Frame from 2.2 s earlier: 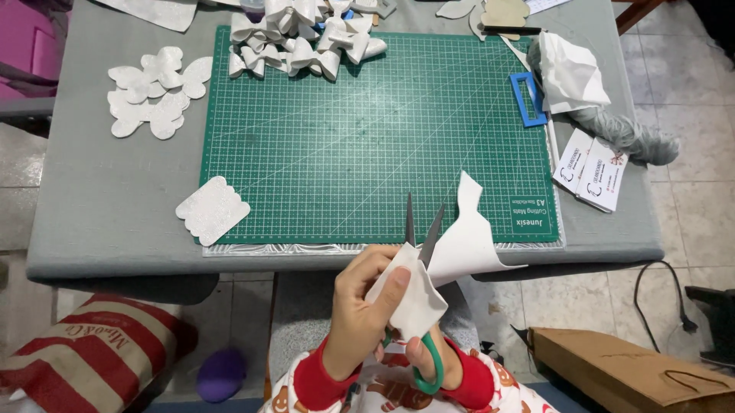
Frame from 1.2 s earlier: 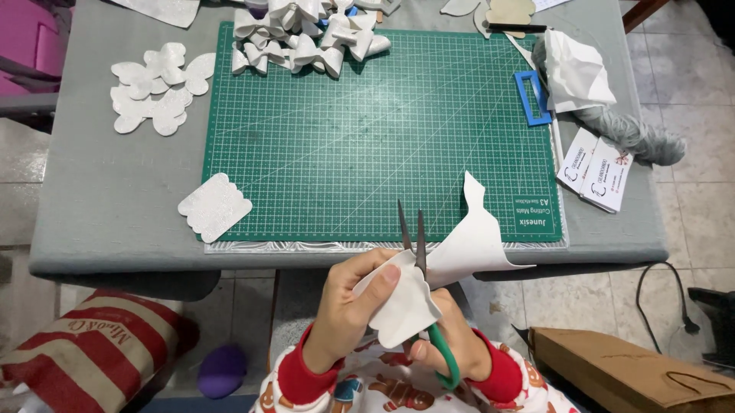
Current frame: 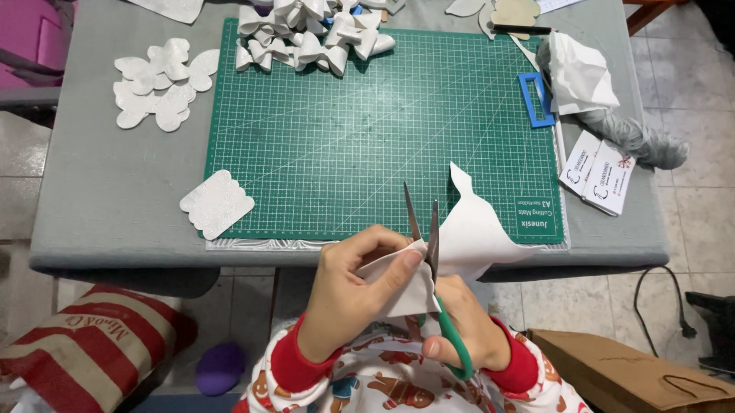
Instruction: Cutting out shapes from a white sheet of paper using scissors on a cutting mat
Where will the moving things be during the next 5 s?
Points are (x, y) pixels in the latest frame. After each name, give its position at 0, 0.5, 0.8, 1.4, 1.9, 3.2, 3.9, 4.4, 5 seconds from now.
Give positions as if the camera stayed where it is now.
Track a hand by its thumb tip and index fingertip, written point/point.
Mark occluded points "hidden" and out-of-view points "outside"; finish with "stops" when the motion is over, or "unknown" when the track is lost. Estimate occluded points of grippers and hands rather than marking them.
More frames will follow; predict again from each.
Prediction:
green-handled scissors: (435, 287) (436, 288) (440, 289) (438, 287) (440, 284) (449, 256) (436, 243) (432, 211) (434, 208)
large white sheet: (471, 236) (467, 234) (466, 236) (466, 236) (463, 236) (414, 267) (405, 257) stops
white scalloped cutout: (405, 287) (400, 286) (398, 286) (408, 292) (400, 287) (372, 242) (357, 222) (223, 160) (216, 184)
left hand: (419, 253)/(413, 262) (416, 257)/(408, 264) (418, 257)/(409, 259) (423, 262)/(417, 260) (424, 263)/(418, 261) (407, 234)/(407, 230) (390, 216)/(394, 210) (220, 161)/(220, 153) (231, 212)/(222, 198)
right hand: (428, 343)/(407, 317) (436, 345)/(442, 329) (436, 346)/(449, 332) (427, 343)/(430, 326) (441, 346)/(440, 326) (441, 303)/(463, 285) (425, 283)/(450, 268) (419, 241)/(438, 252) (423, 240)/(437, 250)

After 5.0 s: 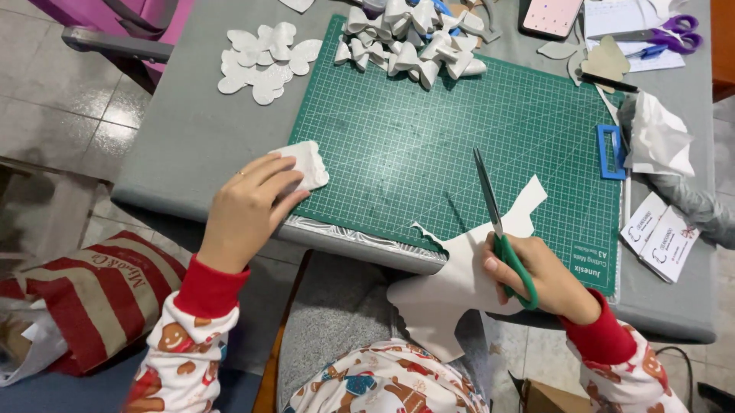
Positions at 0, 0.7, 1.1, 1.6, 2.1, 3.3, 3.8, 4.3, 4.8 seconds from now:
green-handled scissors: (500, 234) (503, 236) (531, 236) (615, 308) (593, 312) (659, 187) (627, 145) (634, 161) (501, 329)
large white sheet: (456, 278) (464, 280) (467, 287) (483, 277) (506, 260) (442, 279) (448, 221) (476, 222) (471, 222)
white scalloped cutout: (302, 164) (339, 107) stops
left hand: (304, 193)/(300, 178) (440, 245)/(436, 203) (470, 264)/(478, 237) (471, 263)/(467, 244) (496, 219)/(506, 198) (288, 234)/(356, 184) (270, 230)/(369, 208) (414, 247)/(415, 218) (424, 252)/(424, 238)
right hand: (484, 262)/(491, 275) (485, 259)/(496, 273) (519, 260)/(517, 275) (575, 322)/(574, 332) (544, 324)/(554, 331) (591, 213)/(618, 217) (563, 164)/(594, 171) (578, 172)/(598, 182) (504, 373)/(481, 363)

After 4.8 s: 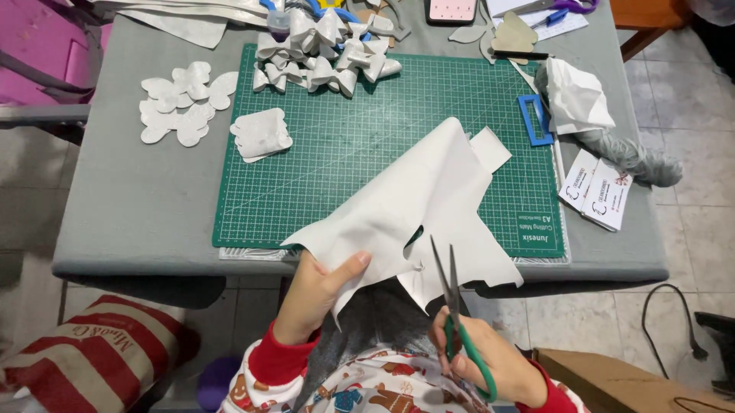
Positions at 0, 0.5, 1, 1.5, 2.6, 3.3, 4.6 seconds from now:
green-handled scissors: (454, 313) (423, 289) (424, 295) (426, 298) (425, 304) (426, 306) (460, 320)
large white sheet: (408, 216) (410, 219) (408, 221) (409, 222) (407, 227) (405, 228) (413, 243)
left hand: (367, 255)/(369, 240) (384, 266)/(377, 248) (393, 276)/(391, 311) (390, 281)/(389, 289) (375, 279)/(363, 243) (369, 282)/(367, 243) (368, 295)/(381, 244)
right hand: (455, 356)/(445, 350) (419, 328)/(403, 324) (415, 330)/(400, 331) (417, 329)/(405, 333) (422, 342)/(419, 344) (426, 349)/(427, 345) (467, 374)/(494, 338)

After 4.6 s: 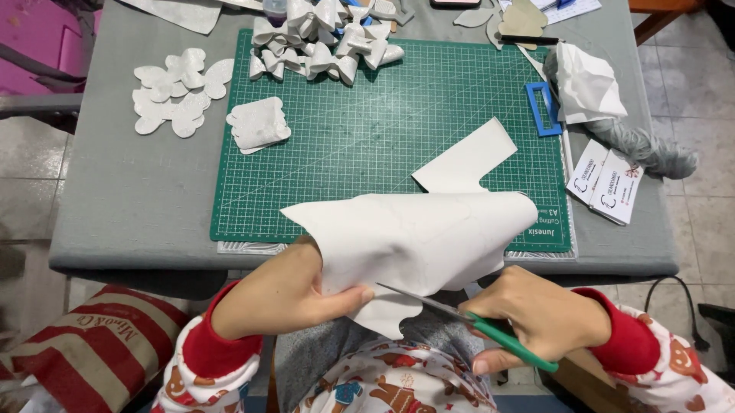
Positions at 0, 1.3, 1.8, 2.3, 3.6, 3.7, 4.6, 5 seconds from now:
green-handled scissors: (463, 317) (428, 318) (428, 317) (428, 319) (448, 323) (447, 323) (431, 319) (428, 309)
large white sheet: (416, 239) (406, 221) (405, 220) (406, 222) (414, 235) (413, 235) (422, 232) (423, 227)
left hand: (369, 293)/(382, 239) (392, 296)/(376, 261) (393, 297)/(379, 263) (384, 298)/(370, 260) (366, 306)/(339, 295) (365, 305)/(374, 276) (391, 305)/(383, 296) (391, 305)/(386, 292)
right hand: (470, 372)/(498, 335) (431, 355)/(396, 334) (431, 351)/(391, 297) (427, 355)/(418, 360) (457, 372)/(472, 350) (459, 372)/(475, 350) (431, 364)/(391, 306) (433, 363)/(396, 308)

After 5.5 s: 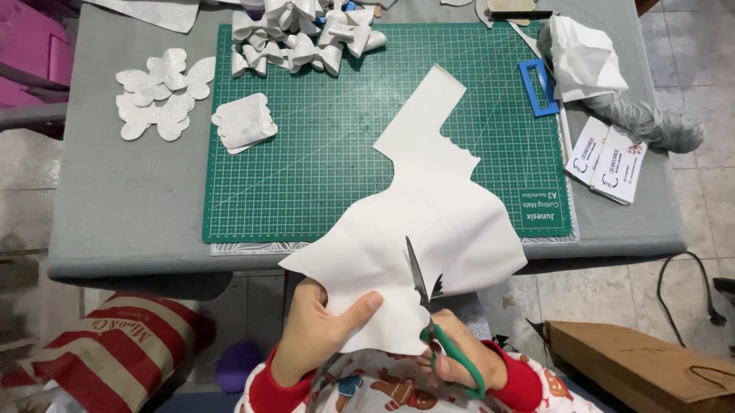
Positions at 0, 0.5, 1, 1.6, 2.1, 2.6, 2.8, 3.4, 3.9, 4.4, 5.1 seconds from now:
green-handled scissors: (428, 315) (438, 318) (445, 319) (426, 325) (426, 340) (437, 343) (444, 339) (446, 331) (438, 325) (444, 345) (432, 303)
large white sheet: (416, 224) (414, 228) (415, 234) (417, 238) (420, 239) (435, 249) (440, 249) (442, 248) (443, 248) (439, 247) (419, 234)
left hand: (379, 295)/(375, 277) (371, 301)/(361, 298) (368, 306)/(366, 281) (386, 312)/(378, 298) (386, 303)/(380, 280) (417, 309)/(392, 263) (424, 307)/(393, 261) (426, 308)/(387, 261) (421, 306)/(391, 258) (413, 308)/(387, 252) (258, 288)/(344, 222)
right hand: (432, 355)/(429, 363) (448, 369)/(462, 351) (464, 371)/(478, 347) (447, 376)/(431, 372) (438, 385)/(401, 387) (440, 408)/(399, 400) (448, 408)/(393, 376) (450, 400)/(404, 367) (406, 382)/(414, 398) (445, 388)/(447, 388) (412, 343)/(405, 351)

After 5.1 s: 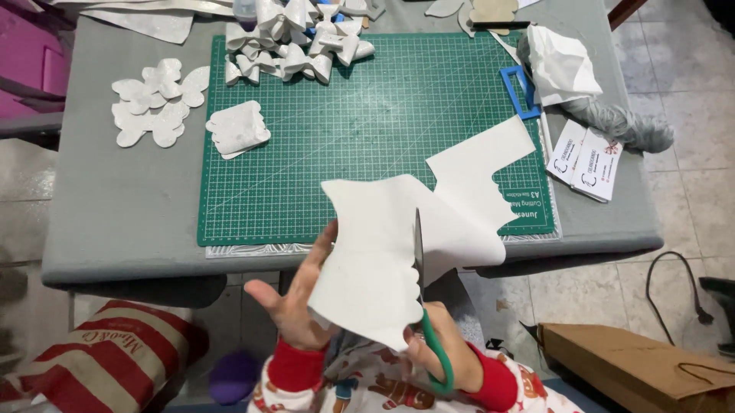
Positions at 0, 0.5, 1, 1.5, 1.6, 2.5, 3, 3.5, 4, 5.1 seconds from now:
green-handled scissors: (421, 298) (396, 287) (403, 282) (401, 285) (401, 287) (415, 285) (421, 285) (432, 288) (431, 285) (425, 283)
large white sheet: (408, 233) (386, 221) (392, 221) (383, 226) (378, 226) (375, 225) (366, 227) stops
left hand: (253, 287)/(336, 223) (344, 289)/(342, 240) (369, 262)/(351, 228) (355, 262)/(342, 231) (352, 262)/(343, 232) (381, 253)/(370, 239) (378, 255)/(374, 240) (382, 259)/(376, 243) (377, 245)/(375, 245) (375, 243)/(369, 256)
right hand: (403, 336)/(397, 347) (374, 317)/(388, 324) (392, 322)/(400, 324) (397, 324)/(402, 322) (398, 327)/(407, 322) (406, 334)/(423, 319) (414, 333)/(435, 316) (424, 335)/(453, 316) (422, 336)/(449, 319) (414, 334)/(435, 317)

